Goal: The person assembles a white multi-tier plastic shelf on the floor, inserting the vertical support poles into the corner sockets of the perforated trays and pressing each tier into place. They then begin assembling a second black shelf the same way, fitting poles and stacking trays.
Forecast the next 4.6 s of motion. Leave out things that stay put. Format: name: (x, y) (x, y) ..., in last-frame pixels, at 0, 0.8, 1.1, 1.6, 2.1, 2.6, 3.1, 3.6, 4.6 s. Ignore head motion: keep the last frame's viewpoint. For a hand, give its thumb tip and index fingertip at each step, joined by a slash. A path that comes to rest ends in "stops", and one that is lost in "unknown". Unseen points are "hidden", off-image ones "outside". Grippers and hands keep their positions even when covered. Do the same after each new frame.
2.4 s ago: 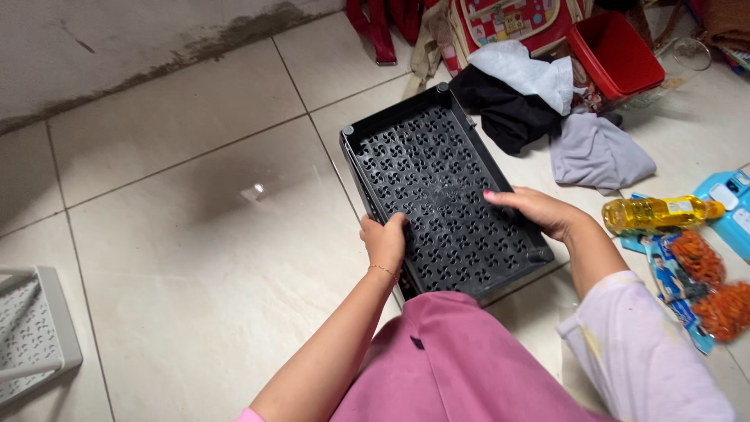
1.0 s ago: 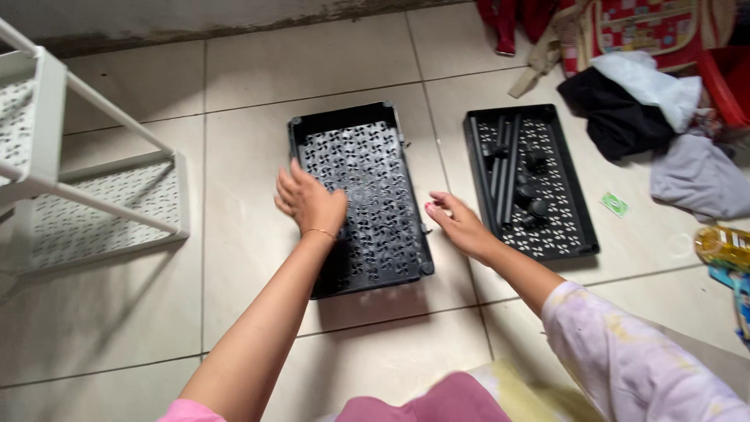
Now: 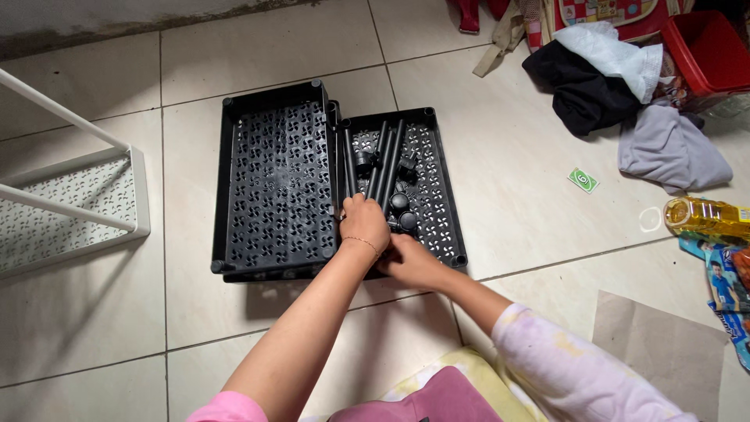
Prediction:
black perforated base tray with caster wheels: (401, 191) (400, 191) (399, 191) (399, 191) (398, 191) (400, 192) (412, 185) (414, 185) (425, 182)
black plastic pole: (393, 168) (462, 143) (510, 187) (508, 231) (500, 251) (503, 254) (530, 225) (555, 214) (555, 214)
black plastic pole: (383, 170) (383, 170) (383, 170) (383, 170) (383, 170) (383, 170) (411, 189) (453, 194) (482, 236)
left hand: (375, 219)/(371, 212) (435, 227)/(421, 223) (452, 279)/(442, 258) (461, 271)/(456, 256) (460, 271)/(455, 262) (445, 262)/(450, 244) (408, 235)/(398, 210) (438, 261)/(433, 232) (438, 279)/(434, 262)
right hand: (381, 265)/(374, 252) (434, 171)/(428, 174) (472, 180)/(484, 215) (470, 220)/(476, 248) (464, 237)/(469, 262) (460, 232)/(465, 254) (477, 237)/(491, 234) (443, 207)/(441, 202) (450, 221)/(460, 253)

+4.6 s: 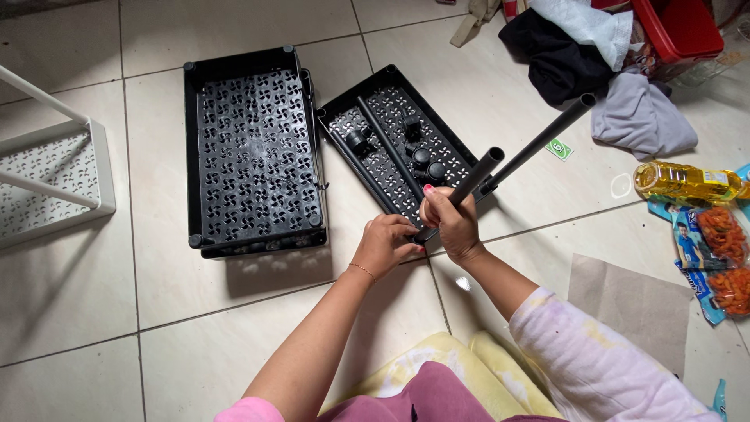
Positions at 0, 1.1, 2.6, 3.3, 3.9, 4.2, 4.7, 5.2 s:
black perforated base tray with caster wheels: (404, 152) (405, 150) (414, 156) (420, 169) (422, 165) (425, 158) stops
black plastic pole: (461, 193) (434, 216) (576, 75) stops
black plastic pole: (390, 149) (390, 149) (603, 170) (472, 126) (470, 142) (470, 189) (454, 205) (433, 230)
left hand: (419, 249)/(415, 233) (419, 253)/(416, 246) (473, 235)/(469, 226) (429, 219)/(421, 214) (397, 257)/(391, 236) (413, 253)/(405, 236) (413, 253)/(408, 237) (411, 254)/(405, 244)
right hand: (429, 187)/(440, 219) (411, 220)/(417, 240) (523, 229)/(510, 232) (448, 187)/(452, 175) (434, 178)/(439, 174) (424, 197)/(435, 224) (415, 214)/(424, 238) (405, 230)/(412, 247)

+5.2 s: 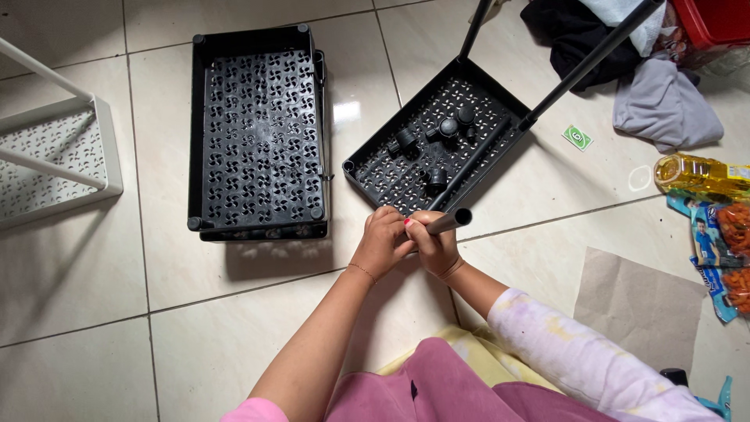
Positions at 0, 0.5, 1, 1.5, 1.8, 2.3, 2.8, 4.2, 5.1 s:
black perforated base tray with caster wheels: (436, 143) (439, 152) (431, 152) (414, 137) (415, 136) (412, 136) (415, 132) (424, 131) (409, 145)
black plastic pole: (439, 225) (498, 182) stops
black plastic pole: (473, 159) (473, 159) (455, 165) (699, 123) (718, 201) (497, 157) (461, 192) (429, 193) (356, 191)
left hand: (415, 243)/(409, 233) (398, 232)/(394, 216) (410, 234)/(401, 225) (415, 222)/(413, 209) (401, 222)/(397, 212) (409, 228)/(407, 204) (416, 228)/(410, 212) (408, 219)/(408, 208) (373, 207)/(336, 176)
right hand: (410, 220)/(416, 238) (457, 205)/(444, 184) (461, 161)/(453, 146) (631, 105)/(621, 115) (607, 120)/(599, 142) (457, 132)/(458, 167) (433, 177)/(441, 207) (396, 186)/(408, 207) (398, 225)/(389, 214)

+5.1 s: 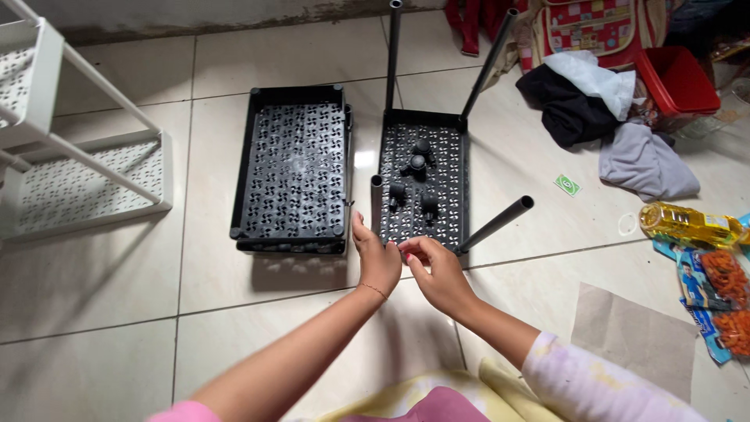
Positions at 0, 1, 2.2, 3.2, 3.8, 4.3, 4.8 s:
black perforated tray with capped corners: (293, 164) (304, 164) (240, 170) (281, 184) stops
black perforated tray with open corner sockets: hidden (318, 244) (313, 171) (294, 104) (291, 62) (397, 68) (465, 60)
black perforated base tray with caster wheels: (423, 182) (430, 207) stops
left hand: (387, 241)/(356, 212) (268, 206)/(270, 210) (227, 248)/(211, 220) (278, 233)/(244, 202) (349, 144)/(352, 157) (333, 146)/(307, 155) (390, 119)/(404, 112)
right hand: (410, 257)/(402, 247) (377, 210)/(362, 220) (331, 227)/(346, 216) (379, 136)/(394, 114) (388, 107)/(396, 71) (474, 100)/(480, 70) (543, 138)/(540, 105)

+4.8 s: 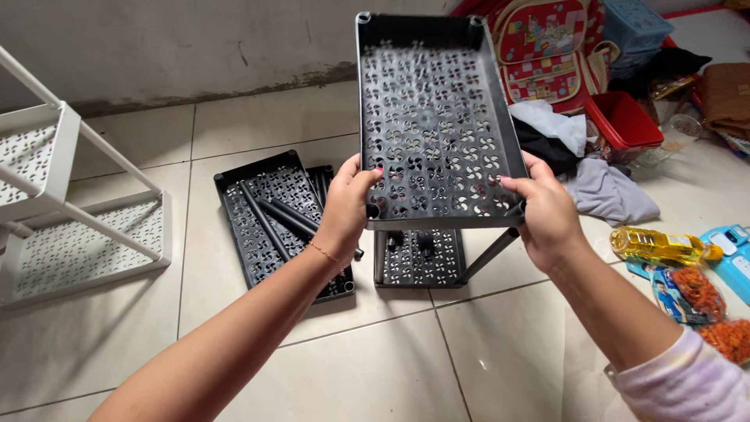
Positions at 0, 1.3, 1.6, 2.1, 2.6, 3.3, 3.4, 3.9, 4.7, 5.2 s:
black perforated tray with open corner sockets: (434, 123) (450, 146) (451, 146) (451, 149) (457, 148) (444, 143) stops
black plastic pole: (490, 254) (491, 267) (499, 263) (501, 266) (500, 256) stops
left hand: (376, 172)/(387, 164) (505, 237)/(520, 211) (505, 236)/(519, 211) (506, 236)/(521, 212) (509, 243)/(509, 233) (389, 189)/(379, 164) (358, 207)/(369, 197) (391, 241)/(402, 223) (363, 196)/(410, 209) (369, 184)/(407, 203)
right hand: (507, 180)/(502, 152) (508, 253)/(499, 233) (510, 249)/(500, 232) (510, 245)/(500, 234) (554, 202)/(544, 175) (509, 162)/(522, 148) (500, 164)/(528, 137) (409, 232)/(392, 205) (375, 187)/(388, 156) (373, 201)/(386, 155)

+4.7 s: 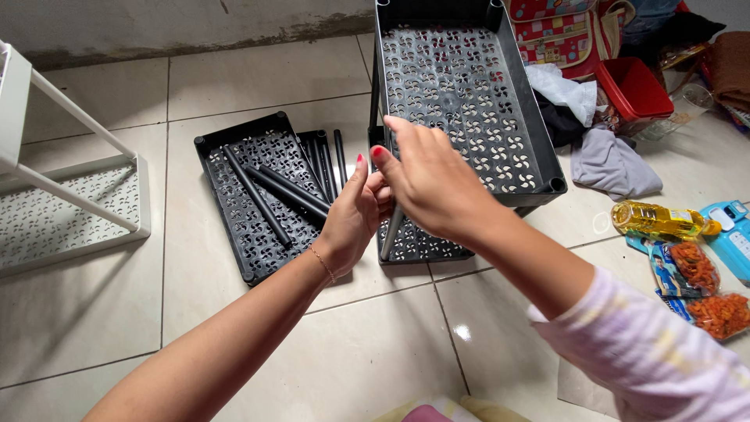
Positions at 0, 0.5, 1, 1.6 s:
black perforated base tray with caster wheels: (420, 223) (420, 223) (432, 223) (424, 205)
left hand: (361, 162)/(411, 178) (368, 149)/(408, 171) (404, 184)/(410, 183) (447, 221)/(410, 160)
right hand: (378, 151)/(391, 117) (374, 168)/(388, 117) (497, 128)/(485, 115) (434, 180)/(429, 153)

